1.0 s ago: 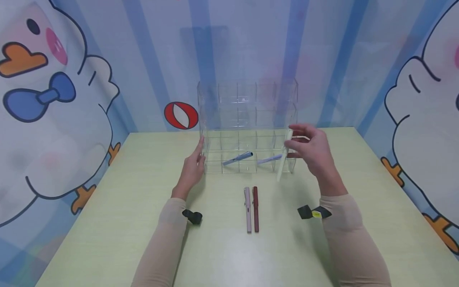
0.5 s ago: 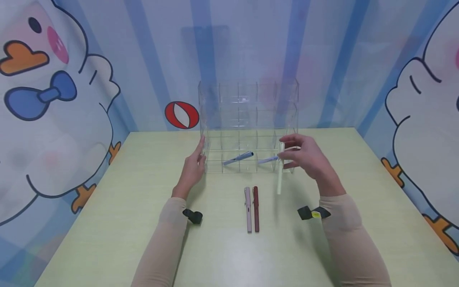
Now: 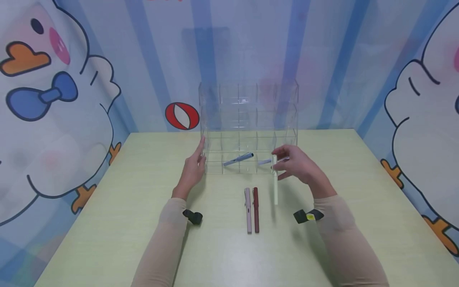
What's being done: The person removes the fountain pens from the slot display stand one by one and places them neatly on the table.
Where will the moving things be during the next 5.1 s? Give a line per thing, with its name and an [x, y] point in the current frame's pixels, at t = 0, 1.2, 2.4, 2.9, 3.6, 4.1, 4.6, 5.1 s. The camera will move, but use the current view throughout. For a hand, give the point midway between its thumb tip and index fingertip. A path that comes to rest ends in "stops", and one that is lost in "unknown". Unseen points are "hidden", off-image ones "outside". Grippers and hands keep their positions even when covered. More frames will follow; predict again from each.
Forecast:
pale green fountain pen: [275, 179] [268, 195] [270, 213] [265, 210] stops
right hand: [269, 159] [261, 173] [259, 189] [259, 188] [258, 188] [258, 188] [257, 183] [265, 170]

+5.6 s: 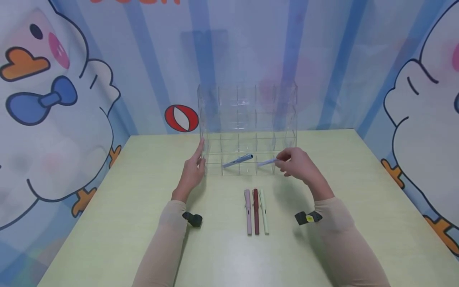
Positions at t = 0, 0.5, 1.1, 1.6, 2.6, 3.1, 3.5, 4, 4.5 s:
lavender fountain pen: [273, 161] [273, 161] [274, 161] [274, 161] [274, 161] [274, 158] [274, 155] [277, 149] [281, 143]
right hand: [272, 160] [277, 149] [278, 152] [276, 155] [274, 157] [274, 155] [274, 152] [277, 147] [281, 141]

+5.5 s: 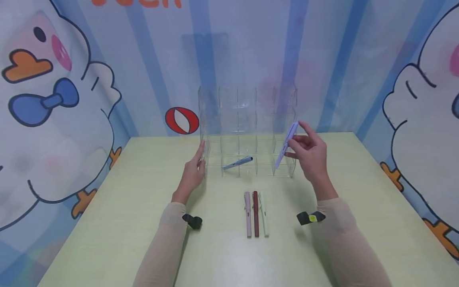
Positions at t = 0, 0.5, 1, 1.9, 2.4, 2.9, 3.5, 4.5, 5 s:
lavender fountain pen: [286, 146] [283, 157] [280, 179] [276, 201] [275, 204] [274, 208] [271, 212] [271, 216] [271, 216]
right hand: [287, 132] [283, 140] [278, 160] [269, 180] [269, 183] [267, 186] [266, 191] stops

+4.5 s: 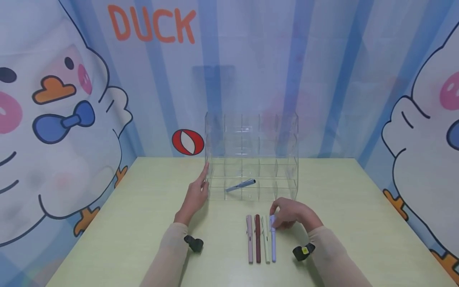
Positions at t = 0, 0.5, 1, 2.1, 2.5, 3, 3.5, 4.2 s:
right hand: [269, 215] [268, 215] [267, 215] [268, 202] [265, 190] [255, 179] [249, 176] [244, 179]

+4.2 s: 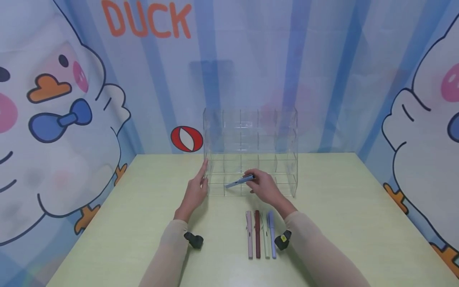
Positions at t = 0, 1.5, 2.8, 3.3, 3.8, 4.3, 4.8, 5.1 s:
blue fountain pen: [240, 181] [262, 168] [280, 169] [279, 182] [281, 191] [281, 206] [282, 224] [282, 229]
right hand: [243, 175] [267, 160] [281, 155] [277, 163] [276, 171] [276, 185] [275, 200] [275, 206]

